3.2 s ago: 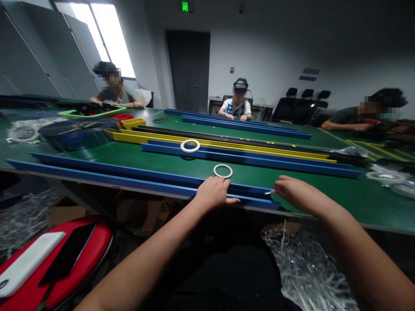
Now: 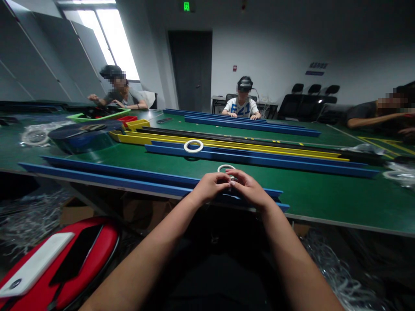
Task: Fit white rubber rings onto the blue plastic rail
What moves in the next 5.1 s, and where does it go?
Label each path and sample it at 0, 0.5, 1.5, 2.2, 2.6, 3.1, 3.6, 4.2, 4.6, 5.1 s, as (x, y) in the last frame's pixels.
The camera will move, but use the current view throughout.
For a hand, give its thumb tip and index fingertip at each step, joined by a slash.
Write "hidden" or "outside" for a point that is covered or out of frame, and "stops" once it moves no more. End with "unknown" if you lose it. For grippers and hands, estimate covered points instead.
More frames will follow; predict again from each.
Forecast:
right hand: (232, 183)/(226, 174) (234, 184)/(230, 179) (232, 184)/(229, 178) (232, 188)/(228, 182) (232, 187)/(229, 183) (233, 183)/(230, 182) (231, 184)/(229, 179) (231, 185)/(229, 183) stops

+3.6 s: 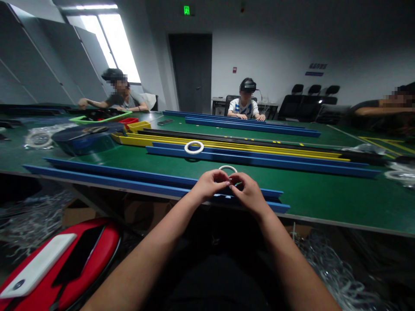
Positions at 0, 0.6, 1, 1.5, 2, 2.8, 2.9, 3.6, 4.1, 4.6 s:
long blue plastic rail: (154, 184) (154, 184) (154, 184) (154, 184) (154, 184) (154, 184) (154, 184) (154, 184) (162, 183) (191, 185)
small white tape scrap: (230, 182) (229, 182) (228, 183) (228, 184) (228, 183) (281, 215) hidden hidden hidden hidden
left hand: (231, 184)/(229, 181) (231, 185)/(229, 181) (230, 185)/(228, 179) (230, 186)/(228, 179) (229, 186)/(225, 180) (233, 188)/(229, 187) (233, 188)/(229, 186) (229, 182)/(227, 181) (207, 194)/(206, 176) (236, 196)/(225, 184)
right hand: (231, 185)/(229, 180) (232, 185)/(230, 183) (233, 187)/(229, 185) (233, 187)/(230, 185) (231, 187)/(228, 181) (265, 201)/(275, 207) (267, 199)/(280, 206) (229, 185)/(230, 183) (223, 203)/(228, 185) (256, 207)/(255, 186)

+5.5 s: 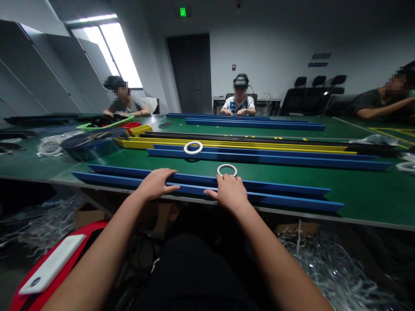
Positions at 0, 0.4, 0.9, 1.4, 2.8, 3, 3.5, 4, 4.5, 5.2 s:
long blue plastic rail: (198, 188) (213, 190) (239, 193) (236, 194) (231, 195) stops
left hand: (180, 188)/(179, 173) (199, 192)/(191, 178) (238, 199)/(228, 182) (198, 192)/(196, 177) (216, 191)/(221, 185) (217, 191)/(220, 186) (217, 190)/(220, 184) (218, 189)/(219, 188) stops
right hand: (206, 192)/(218, 180) (226, 195)/(238, 184) (270, 200)/(274, 185) (221, 193)/(226, 181) (223, 188)/(226, 183) stops

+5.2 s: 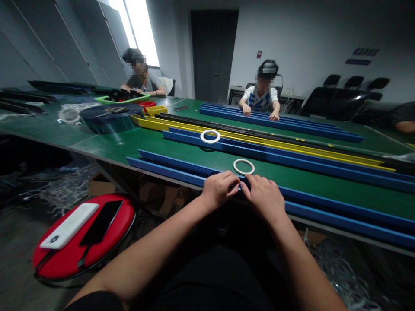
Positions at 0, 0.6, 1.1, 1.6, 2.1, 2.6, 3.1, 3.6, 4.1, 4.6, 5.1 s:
left hand: (239, 185)/(238, 184) (238, 186)/(237, 185) (240, 187)/(239, 184) (241, 186)/(238, 186) (239, 183)/(241, 181) (241, 181)/(237, 179) (240, 179)/(234, 181) (238, 179)/(230, 181) (240, 179)/(235, 177) (227, 168)/(229, 165) (231, 174)/(231, 174)

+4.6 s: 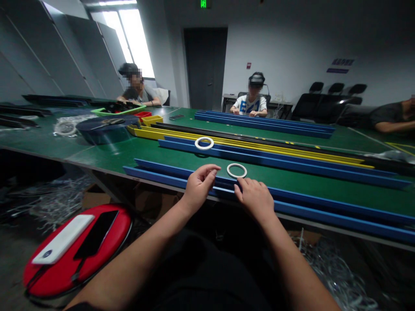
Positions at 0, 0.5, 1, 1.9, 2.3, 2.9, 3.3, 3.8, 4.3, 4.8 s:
long blue plastic rail: (252, 195) (251, 195) (252, 196) (282, 199) (286, 199) (300, 204) (324, 207) (328, 211) (339, 212) (339, 213)
left hand: (216, 172)/(218, 169) (221, 177)/(221, 177) (215, 195)/(214, 175) (248, 198)/(237, 181) (216, 191)/(218, 170) (217, 190)/(209, 173) (249, 198)/(233, 182) (221, 192)/(218, 173) (241, 197)/(227, 181) (246, 198)/(234, 182)
right hand: (236, 186)/(239, 181) (236, 186)/(239, 181) (232, 189)/(239, 180) (271, 181)/(274, 188) (237, 189)/(243, 178) (249, 198)/(259, 183) (280, 206)/(286, 189) (246, 200)/(254, 182) (264, 203)/(271, 187) (253, 176)/(247, 174)

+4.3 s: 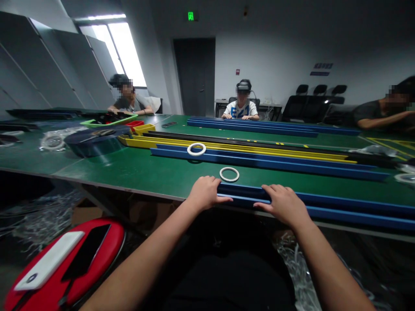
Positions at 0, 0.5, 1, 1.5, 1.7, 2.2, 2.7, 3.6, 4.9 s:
left hand: (232, 200)/(219, 186) (238, 201)/(226, 185) (238, 203)/(226, 186) (228, 186)/(225, 183) (226, 183)/(227, 180) (230, 185)/(230, 181) (230, 186)/(230, 185) (211, 187)/(208, 185) (214, 189)/(218, 185)
right hand: (256, 204)/(262, 188) (244, 179)/(238, 177) (238, 176)/(236, 176) (243, 186)/(240, 182) (241, 188)/(238, 184) (239, 189)/(237, 186) (239, 190)/(236, 187) (232, 193)/(223, 192) (230, 196)/(228, 195)

